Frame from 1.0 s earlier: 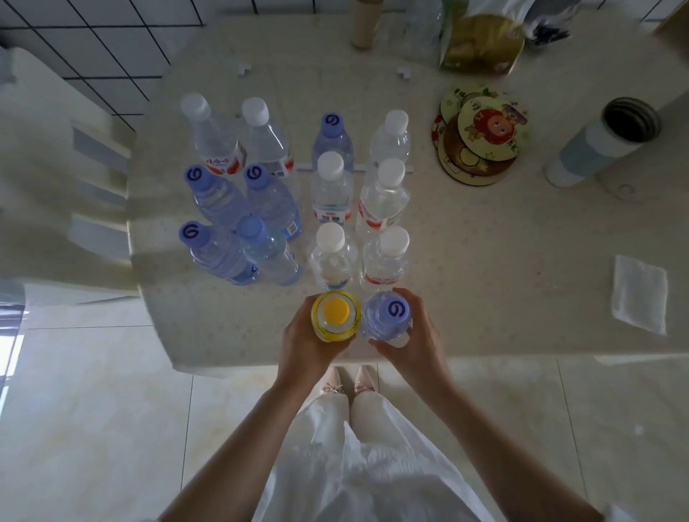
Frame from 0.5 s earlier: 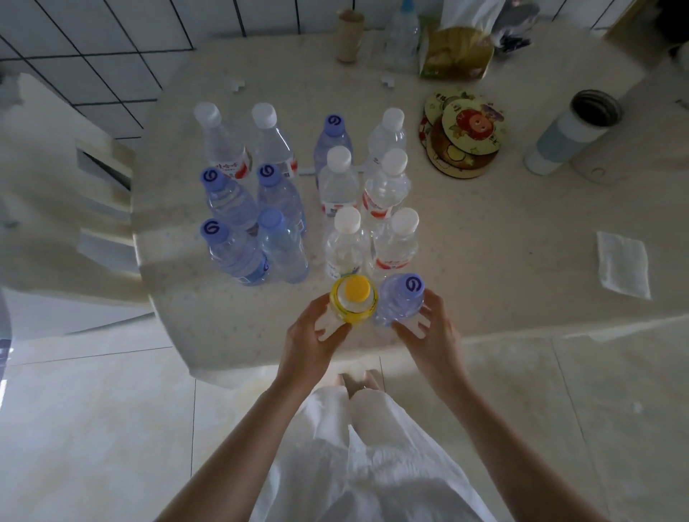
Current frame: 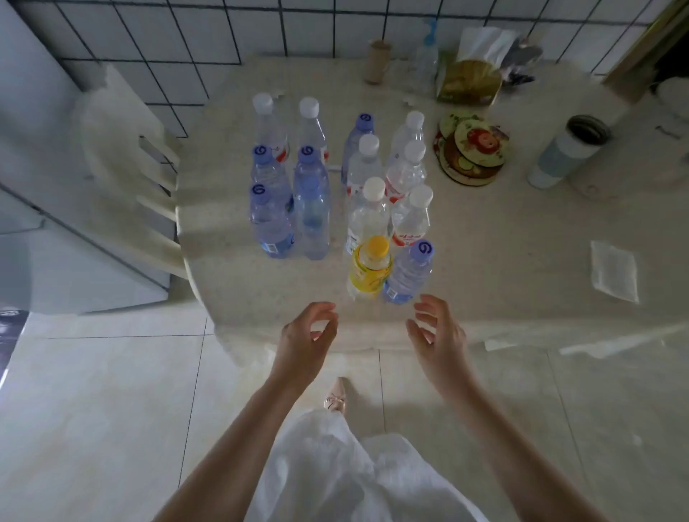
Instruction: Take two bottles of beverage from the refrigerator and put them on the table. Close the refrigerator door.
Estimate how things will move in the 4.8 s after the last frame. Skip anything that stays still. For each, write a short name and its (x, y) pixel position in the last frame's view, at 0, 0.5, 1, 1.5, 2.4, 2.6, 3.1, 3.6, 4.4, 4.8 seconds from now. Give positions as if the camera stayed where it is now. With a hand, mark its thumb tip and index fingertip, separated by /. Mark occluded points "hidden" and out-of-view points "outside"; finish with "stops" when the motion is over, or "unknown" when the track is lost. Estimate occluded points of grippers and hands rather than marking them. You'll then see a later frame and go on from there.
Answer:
left hand: (334, 320)/(335, 308) (285, 498)/(285, 478) outside outside outside outside outside outside outside outside
right hand: (409, 325)/(419, 301) (368, 461)/(370, 426) outside outside outside outside outside outside outside outside

